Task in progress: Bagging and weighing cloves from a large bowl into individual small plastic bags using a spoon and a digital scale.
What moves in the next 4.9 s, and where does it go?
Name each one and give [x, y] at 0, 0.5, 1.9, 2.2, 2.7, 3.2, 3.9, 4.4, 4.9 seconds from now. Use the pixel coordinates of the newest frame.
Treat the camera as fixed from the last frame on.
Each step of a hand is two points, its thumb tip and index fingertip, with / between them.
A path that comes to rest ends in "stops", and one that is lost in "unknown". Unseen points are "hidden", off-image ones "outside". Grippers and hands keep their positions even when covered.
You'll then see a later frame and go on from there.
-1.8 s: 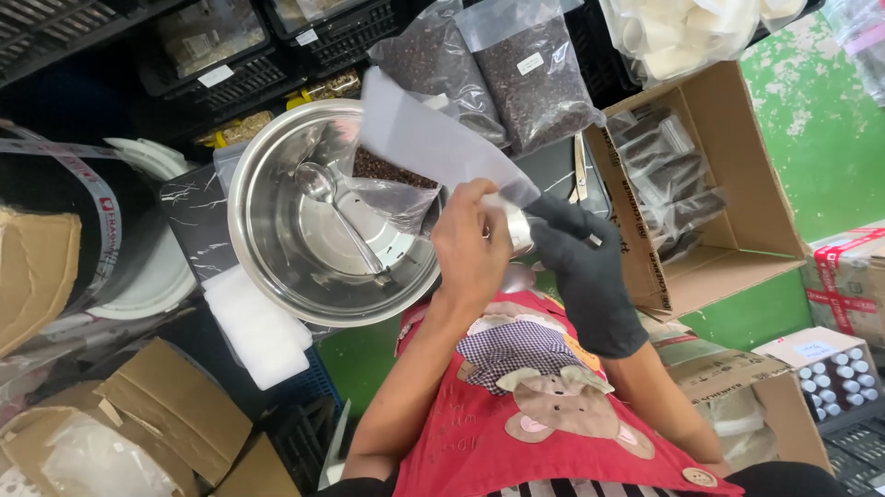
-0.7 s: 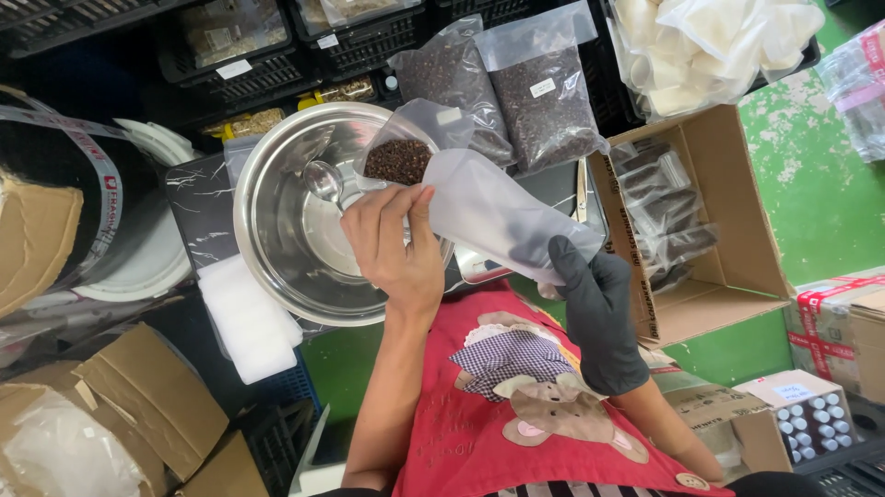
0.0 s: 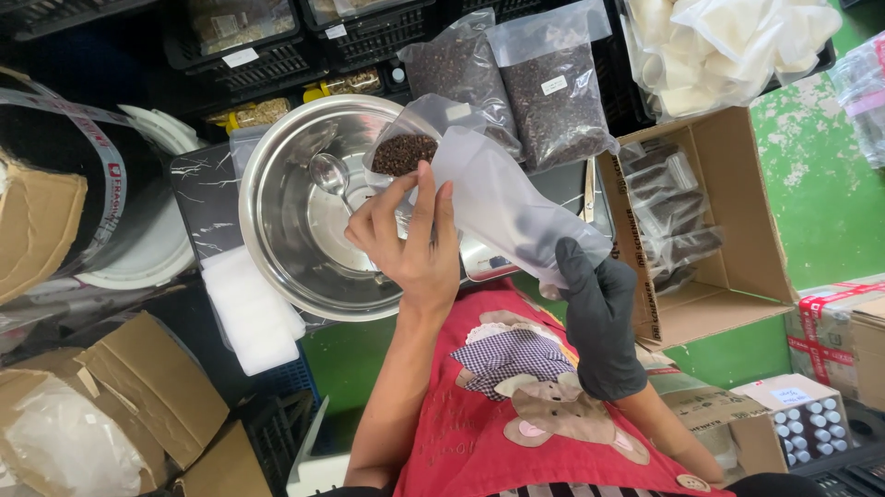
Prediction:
small frosted plastic pouch: [512, 210] [511, 205] [434, 350] [350, 394] [304, 384] [280, 397] [279, 399] [282, 391] [278, 382]
metal spoon with patterned handle: [553, 290] hidden hidden hidden [464, 214] [459, 206] [458, 208] [459, 228] [452, 224]
left hand: [443, 180]/[430, 165] [446, 176]/[438, 165] [355, 338]/[404, 243] [349, 384]/[426, 323] [305, 395]/[337, 342] [272, 398]/[301, 345] [269, 402]/[298, 343] [274, 392]/[299, 337] [271, 381]/[293, 328]
right hand: [560, 247]/[542, 267] [554, 237]/[533, 269] [482, 326]/[481, 327] [371, 372]/[407, 361] [372, 263]/[365, 258] [381, 238]/[393, 243] [379, 252]/[393, 249] [385, 246]/[395, 249] [376, 230]/[383, 235]

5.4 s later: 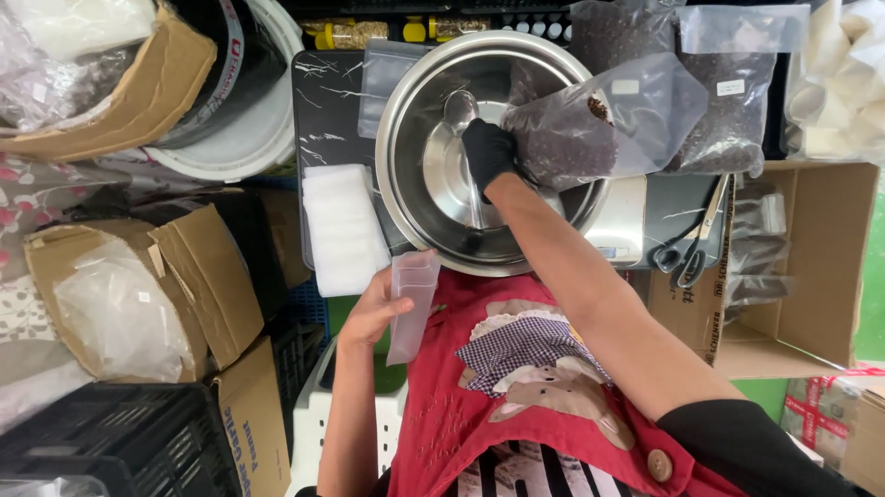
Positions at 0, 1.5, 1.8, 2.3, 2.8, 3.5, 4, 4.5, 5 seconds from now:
small frosted plastic pouch: [411, 304] [539, 217] [521, 193] [529, 190] [541, 189] [539, 188] [551, 173] [576, 144] [597, 143]
metal spoon with patterned handle: hidden [803, 167] [710, 90] [681, 103] [668, 134] [660, 125] [715, 128] [785, 113] [679, 166]
large open plastic bag of cloves: [597, 127] [597, 127] [597, 127] [593, 124] [596, 126] [606, 118] [633, 116] [692, 106] [692, 106]
left hand: [416, 306]/[431, 257] [557, 247]/[540, 170] [542, 209]/[509, 143] [534, 183]/[518, 142] [548, 189]/[527, 144] [561, 194]/[525, 144] [579, 197]/[541, 123] [605, 181]/[567, 93] [629, 183]/[588, 99]
right hand: [478, 145]/[475, 145] outside [770, 35]/outside [679, 84]/[655, 74] [666, 115]/[668, 143] [673, 99]/[644, 110] [757, 110]/[722, 117] [871, 84]/[809, 98] [676, 191]/[668, 169]

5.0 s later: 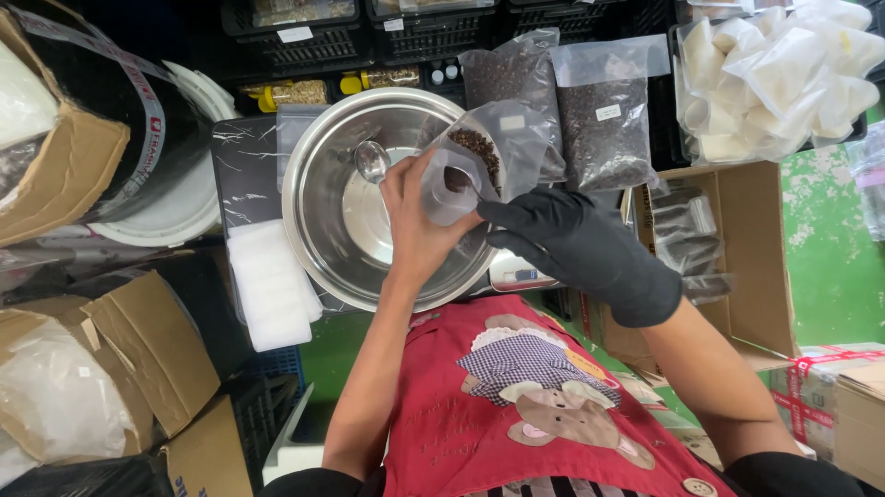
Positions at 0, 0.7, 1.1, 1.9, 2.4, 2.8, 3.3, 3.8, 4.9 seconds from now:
small frosted plastic pouch: [452, 185] [427, 215] [429, 215] [415, 211] [424, 193] [454, 188] [424, 216] [429, 215] [432, 195]
metal spoon with patterned handle: [491, 204] [491, 171] [496, 168] [540, 160] [589, 145] [497, 208] [516, 163] [496, 170] [592, 149]
large open plastic bag of cloves: [495, 149] [495, 149] [470, 158] [476, 165] [487, 179] [487, 179] [487, 179] [468, 175] [465, 181]
left hand: [490, 216]/[434, 148] [449, 228]/[408, 174] [451, 230]/[410, 174] [446, 237]/[397, 172] [461, 215]/[410, 153] [490, 216]/[428, 148] [446, 226]/[408, 177] [449, 227]/[410, 178] [467, 220]/[410, 158]
right hand: [494, 227]/[481, 208] [503, 184]/[495, 173] [491, 161]/[490, 166] [567, 133]/[547, 146] [654, 104]/[627, 124] [505, 200]/[489, 204] [502, 170]/[498, 164] [507, 153]/[502, 173] [672, 104]/[624, 136]

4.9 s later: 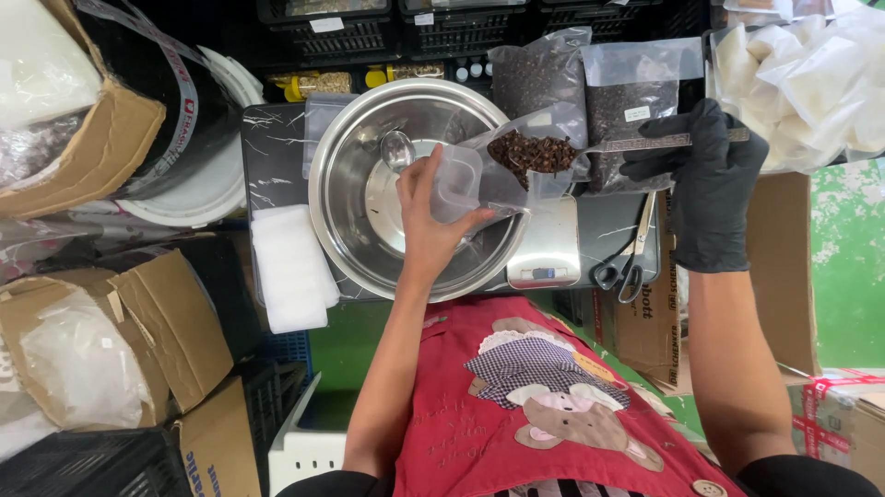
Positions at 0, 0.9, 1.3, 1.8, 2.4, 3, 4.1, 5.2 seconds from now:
small frosted plastic pouch: [458, 185] [463, 186] [468, 187] [448, 217] [418, 215] [430, 221] [457, 224] [474, 189]
metal spoon with patterned handle: [622, 145] [565, 181] [535, 206] [658, 171] [585, 173] [516, 179] [529, 166] [609, 145]
large open plastic bag of cloves: [523, 156] [523, 156] [523, 156] [523, 156] [523, 156] [523, 156] [497, 159] [520, 150]
left hand: [491, 211]/[439, 147] [499, 209]/[435, 146] [498, 213]/[436, 148] [495, 255]/[422, 176] [343, 219]/[430, 125] [430, 213]/[416, 187] [455, 216]/[433, 190] [510, 213]/[457, 150]
right hand: [708, 102]/[655, 134] [625, 162]/[576, 176] [573, 191]/[545, 198] [764, 219]/[711, 187] [612, 163]/[600, 158] [523, 188]/[513, 183] [556, 138]/[544, 147] [684, 91]/[650, 138]

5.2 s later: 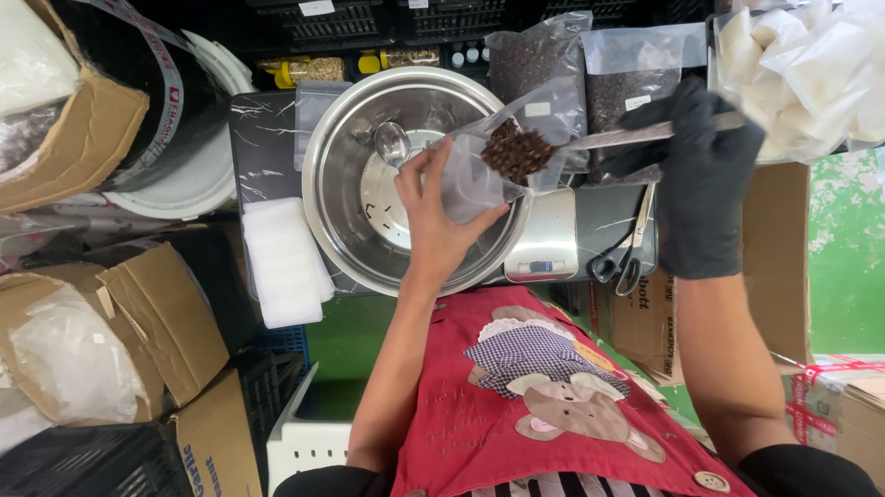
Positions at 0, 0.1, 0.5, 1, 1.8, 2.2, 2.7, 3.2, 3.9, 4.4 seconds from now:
small frosted plastic pouch: [470, 182] [476, 180] [446, 182] [457, 207] [464, 206] [464, 206] [459, 193] [461, 185] [438, 199] [440, 220]
metal spoon with patterned handle: [611, 138] [587, 152] [600, 163] [523, 163] [524, 171] [553, 150] [599, 140] [639, 138] [553, 199] [624, 196]
large open plastic bag of cloves: [523, 141] [523, 141] [523, 141] [501, 142] [501, 142] [505, 143] [508, 150] stops
left hand: [507, 207]/[452, 142] [513, 208]/[454, 141] [489, 205]/[426, 149] [490, 229]/[445, 180] [496, 232]/[451, 179] [495, 230]/[451, 180] [491, 217]/[441, 162] [492, 208]/[445, 152] [478, 213]/[419, 163] [469, 233]/[425, 189]
right hand: [691, 81]/[654, 130] [652, 100]/[598, 133] [598, 160]/[599, 172] [529, 168]/[525, 168] [530, 148]/[520, 160] [567, 120]/[559, 132] [642, 109]/[632, 132] [718, 99]/[683, 123] [575, 208]/[581, 216] [671, 190]/[649, 183]

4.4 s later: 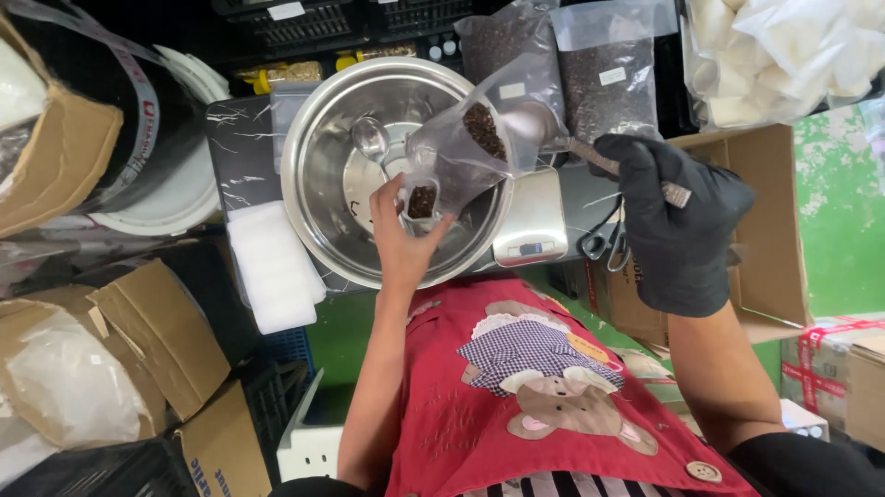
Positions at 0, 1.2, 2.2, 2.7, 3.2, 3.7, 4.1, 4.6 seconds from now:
small frosted plastic pouch: [420, 203] [564, 205] [555, 206] [560, 207] [567, 217] [460, 179] [514, 200] [561, 210]
metal spoon with patterned handle: [595, 156] [695, 147] [524, 134] [574, 111] [592, 104] [599, 159] [696, 176] [715, 180]
large open plastic bag of cloves: [477, 135] [477, 135] [488, 135] [496, 129] stops
left hand: [453, 215]/[405, 175] [533, 221]/[543, 179] [481, 209]/[433, 173] [569, 254]/[539, 168] [577, 245]/[565, 185] [497, 200]/[427, 158] [553, 226]/[489, 161] [573, 245]/[546, 170]
right hand: [639, 144]/[619, 141] [740, 148]/[719, 154] [529, 115]/[531, 131] [616, 81]/[606, 94] [655, 73]/[635, 91] [676, 134]/[635, 154] [809, 219]/[735, 191] [806, 199]/[758, 187]

